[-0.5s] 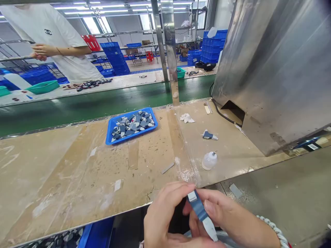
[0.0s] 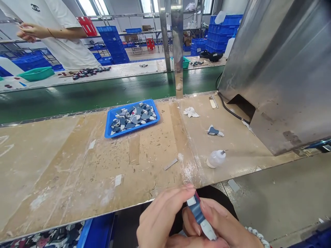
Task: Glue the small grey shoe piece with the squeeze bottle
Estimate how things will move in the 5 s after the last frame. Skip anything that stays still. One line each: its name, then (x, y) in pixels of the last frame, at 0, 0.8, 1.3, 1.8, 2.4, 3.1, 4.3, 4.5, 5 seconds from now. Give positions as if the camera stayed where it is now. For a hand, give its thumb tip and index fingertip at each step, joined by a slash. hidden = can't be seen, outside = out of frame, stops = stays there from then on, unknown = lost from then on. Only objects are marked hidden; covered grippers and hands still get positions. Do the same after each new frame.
small grey and white shoe piece: (200, 216) (170, 177) (175, 173) (177, 178) (179, 178) (179, 178) (177, 180) (176, 178) (174, 177)
translucent plastic squeeze bottle: (216, 159) (216, 159) (214, 160) (218, 156) (203, 161) (200, 164) (209, 166) (208, 166) (205, 166)
left hand: (221, 227)/(189, 194) (173, 179)/(173, 172) (170, 181)/(172, 178) (171, 185)/(175, 183) (170, 189)/(178, 183) (172, 191)/(178, 183) (175, 185)/(177, 187) (173, 182)/(175, 186) (170, 180)/(172, 188)
right hand: (199, 201)/(200, 235) (213, 171)/(218, 152) (213, 168)/(216, 157) (218, 163)/(216, 154) (204, 175)/(203, 167) (201, 176)/(199, 168) (200, 174)/(202, 169) (196, 176)/(201, 168) (191, 179)/(195, 169)

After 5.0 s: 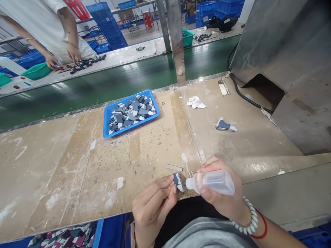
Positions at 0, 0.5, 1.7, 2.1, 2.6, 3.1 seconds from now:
small grey and white shoe piece: (177, 182) (177, 181) (173, 201) outside outside outside
translucent plastic squeeze bottle: (213, 183) (212, 188) (225, 155) (220, 164) stops
left hand: (173, 185)/(175, 195) (171, 186)/(174, 197) (162, 207)/(171, 197) outside/(182, 235) outside/(194, 246) outside
right hand: (195, 193)/(201, 177) (191, 192)/(199, 180) (216, 161)/(224, 141) outside/(203, 232) outside/(190, 241) outside

